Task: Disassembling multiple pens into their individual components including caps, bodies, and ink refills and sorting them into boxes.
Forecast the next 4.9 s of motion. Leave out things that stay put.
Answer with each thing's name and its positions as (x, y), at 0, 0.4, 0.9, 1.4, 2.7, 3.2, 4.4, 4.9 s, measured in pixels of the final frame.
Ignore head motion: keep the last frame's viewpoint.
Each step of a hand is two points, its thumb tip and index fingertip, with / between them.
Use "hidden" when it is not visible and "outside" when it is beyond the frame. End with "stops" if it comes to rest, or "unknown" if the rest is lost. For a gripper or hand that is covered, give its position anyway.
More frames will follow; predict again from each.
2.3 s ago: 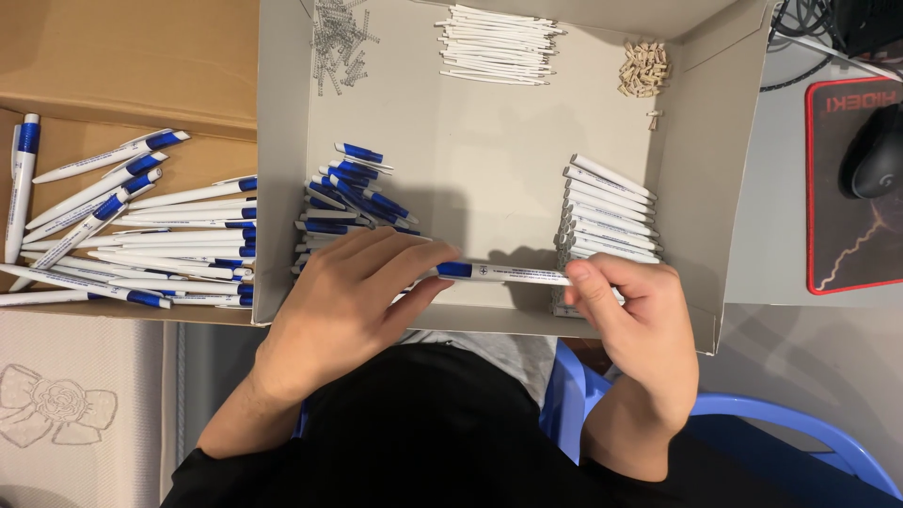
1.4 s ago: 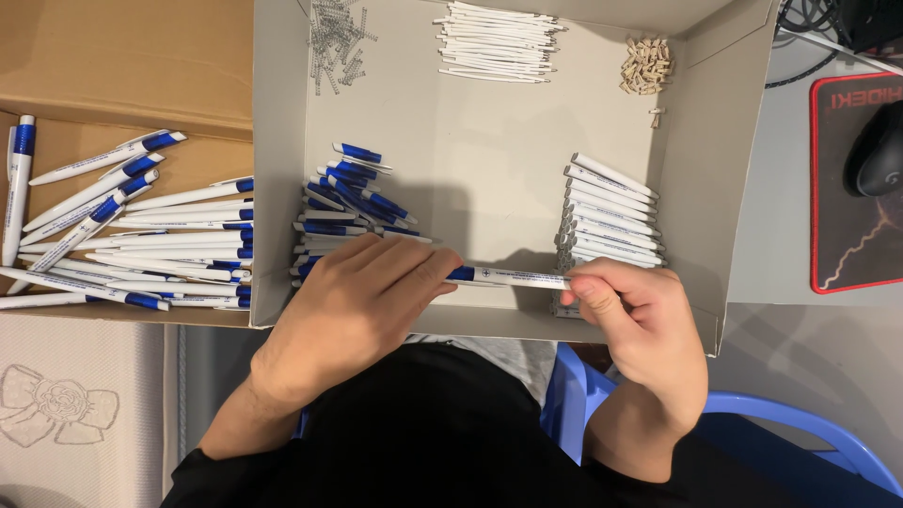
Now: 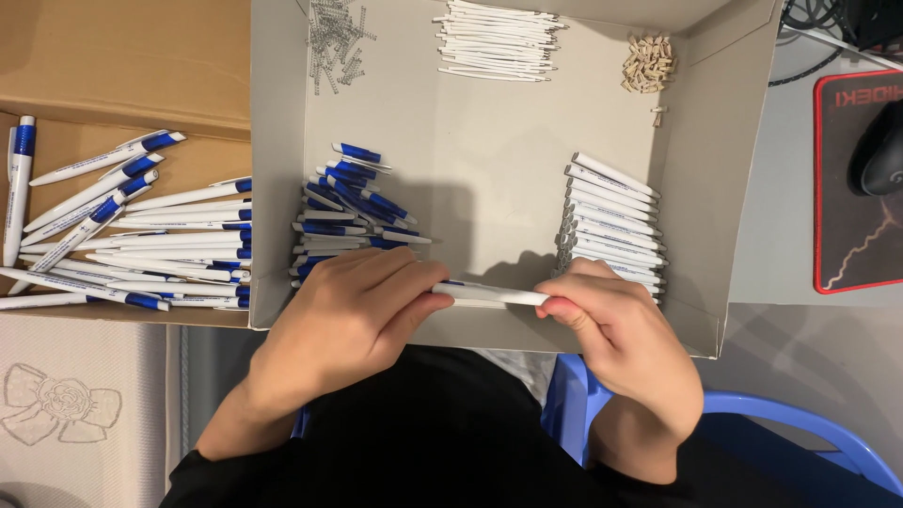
white pen barrel: (511, 296) (510, 293) (512, 281) (511, 285) (515, 264) (518, 269) (523, 274) (525, 274)
blue pen cap with white clip: (439, 286) (440, 285) (435, 266) (442, 277) (432, 260) (436, 268) (438, 274) (440, 274)
left hand: (443, 292)/(437, 287) (434, 289)/(422, 301) (432, 270)/(438, 248) (442, 285)/(433, 294) (438, 267)/(447, 243) (439, 271)/(450, 252) (440, 278)/(452, 258) (440, 281)/(449, 260)
right hand: (554, 299)/(540, 314) (552, 292)/(548, 308) (548, 297)/(526, 279) (549, 284)/(539, 289) (555, 262)/(548, 273) (562, 266)/(541, 273) (552, 276)/(551, 279) (549, 278)/(554, 279)

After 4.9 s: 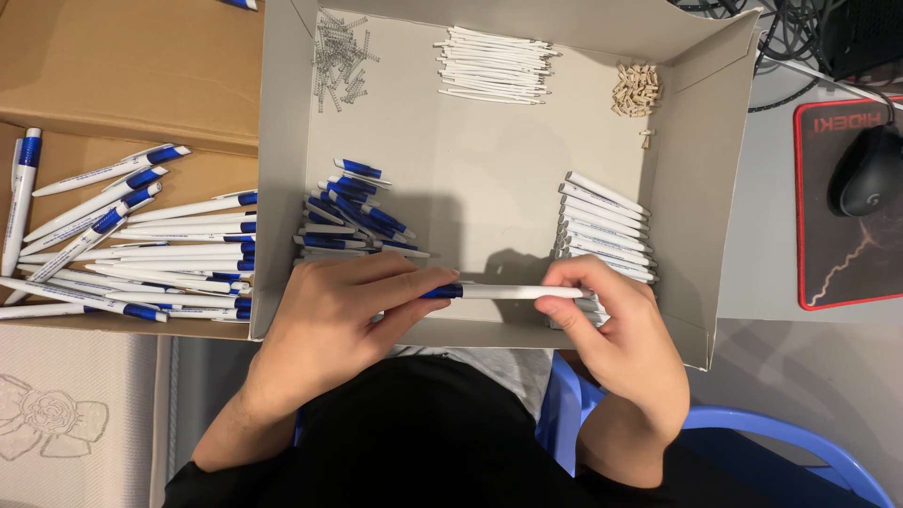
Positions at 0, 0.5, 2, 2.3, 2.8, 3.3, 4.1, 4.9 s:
white pen barrel: (522, 292) (524, 292) (534, 285) (542, 278) (531, 289) (520, 293) (507, 265) (489, 254)
blue pen cap with white clip: (440, 291) (442, 292) (438, 281) (419, 264) (404, 297) (402, 304) (378, 278) (379, 283)
small beige click piece: hidden hidden (473, 281) (479, 279) (468, 284) (458, 291) (432, 275) hidden
thin white ink refill: hidden hidden hidden hidden hidden hidden (478, 235) (466, 209)
left hand: (441, 298)/(450, 277) (442, 300)/(453, 277) (437, 289)/(447, 267) (416, 277)/(426, 255) (451, 324)/(427, 274) (442, 309)/(433, 288) (424, 284)/(408, 269) (432, 291)/(410, 277)
right hand: (546, 296)/(550, 296) (546, 296)/(549, 300) (546, 292)/(529, 279) (555, 284)/(539, 269) (543, 294)/(530, 278) (536, 298)/(518, 279) (525, 285)/(520, 275) (464, 251)/(492, 278)

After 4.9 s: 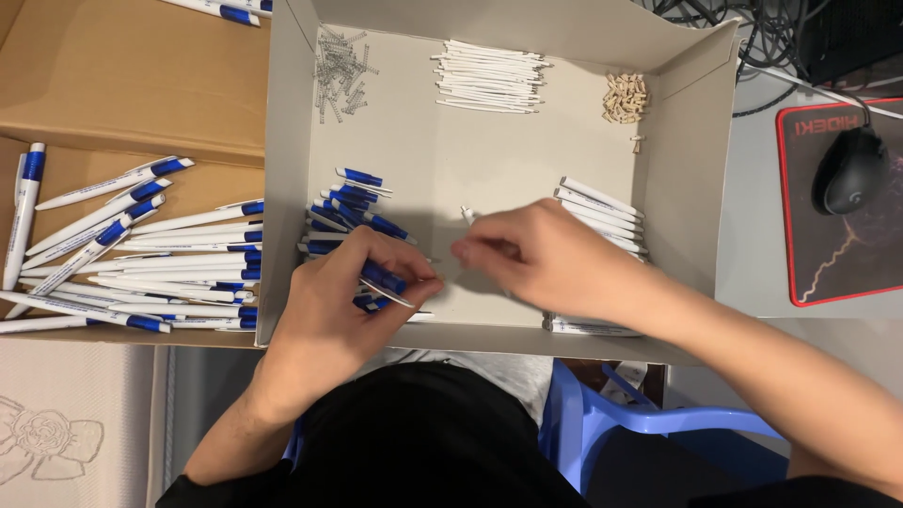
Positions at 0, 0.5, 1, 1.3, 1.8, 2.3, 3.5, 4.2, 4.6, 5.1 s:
white pen barrel: (471, 220) (471, 220) (471, 220) (471, 220) (471, 220) (491, 240) (545, 286) (640, 268) (672, 262) (603, 249)
blue pen cap with white clip: (382, 281) (388, 307) (348, 239) (337, 161) (379, 140) hidden hidden hidden hidden hidden
thin white ink refill: (464, 210) (464, 210) (464, 210) (464, 210) (464, 210) (472, 211) (469, 310) (494, 295) (494, 286) (448, 247)
small metal spring: hidden hidden hidden hidden hidden hidden hidden (532, 279) (530, 266) (479, 231)
left hand: (435, 288)/(412, 274) (445, 323)/(406, 296) (332, 246)/(359, 240) (331, 183)/(340, 140) (367, 133)/(336, 167) (289, 227)/(286, 274) (462, 306)/(474, 288) (454, 294)/(466, 288) (450, 288)/(459, 283) (390, 257)/(399, 249)
right hand: (464, 250)/(492, 276) (465, 271)/(465, 294) (650, 81)/(643, 91) (670, 97)/(653, 103) (488, 250)/(533, 248) (499, 256)/(521, 257) (584, 270)/(539, 258) (651, 258)/(635, 243) (724, 252)/(699, 223) (639, 264)/(627, 247)

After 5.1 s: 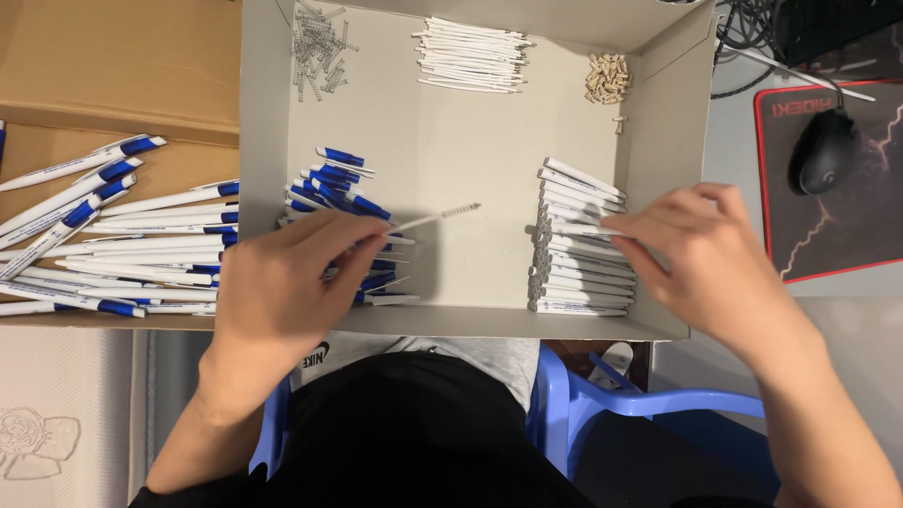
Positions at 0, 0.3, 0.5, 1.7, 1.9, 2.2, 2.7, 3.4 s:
thin white ink refill: (426, 220) (431, 225) (434, 225) (426, 254) (426, 248) (427, 234) (443, 139) hidden
small metal spring: (460, 210) (464, 215) (467, 215) (486, 252) (492, 248) (503, 229) hidden hidden
left hand: (371, 237)/(379, 229) (376, 241)/(384, 236) (375, 240)/(383, 236) (389, 256)/(387, 256) (387, 253)/(387, 251) (380, 244)/(378, 240) (376, 130)/(361, 153) (412, 71)/(437, 73)
right hand: (621, 245)/(609, 227) (611, 253)/(608, 247) (622, 246)/(616, 238) (496, 253)/(494, 265) (494, 253)/(492, 258) (514, 234)/(509, 237) (517, 231)/(512, 236) (515, 235)/(508, 244)

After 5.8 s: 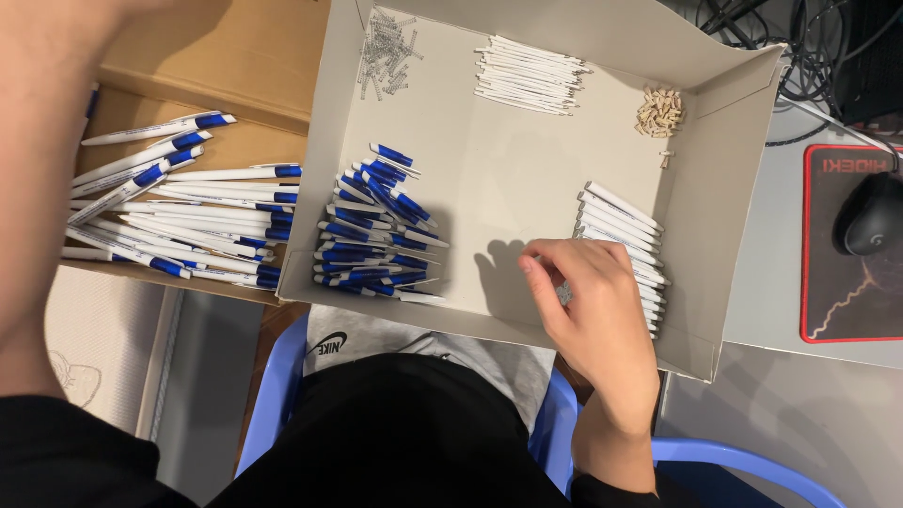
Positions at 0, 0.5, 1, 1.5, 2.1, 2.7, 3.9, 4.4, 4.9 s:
white pen with blue cap: hidden hidden hidden (215, 5) (500, 249) (512, 253) (503, 238) (507, 243) (512, 252)
left hand: (194, 42)/(194, 34) (154, 50)/(130, 31) unknown
right hand: (526, 260)/(520, 259) (524, 264)/(521, 261) (524, 264)/(523, 264) (530, 261)/(539, 222) (532, 262)/(528, 242) (550, 262)/(548, 255) (546, 254)/(530, 236) (552, 256)/(541, 255) (558, 263)/(550, 268)

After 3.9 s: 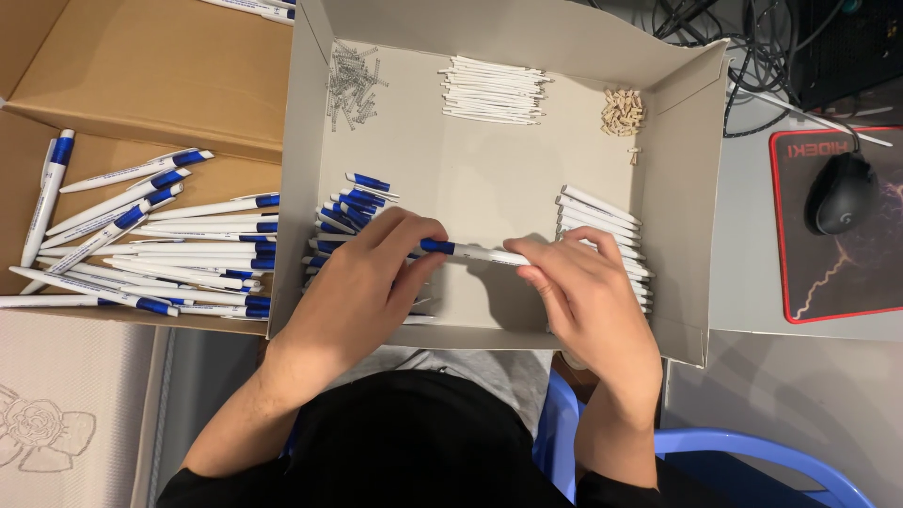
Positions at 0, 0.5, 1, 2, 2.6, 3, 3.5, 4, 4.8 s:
left hand: (435, 257)/(445, 241) (439, 261)/(449, 245) (443, 261)/(433, 274) (439, 269)/(452, 260) (439, 269)/(455, 258) stops
right hand: (526, 266)/(509, 249) (532, 267)/(522, 267) (538, 275)/(532, 279) (522, 267)/(526, 258) (519, 271)/(523, 262) (517, 267)/(514, 265) (517, 267)/(514, 267) (515, 268)/(510, 266) (504, 282)/(510, 264)

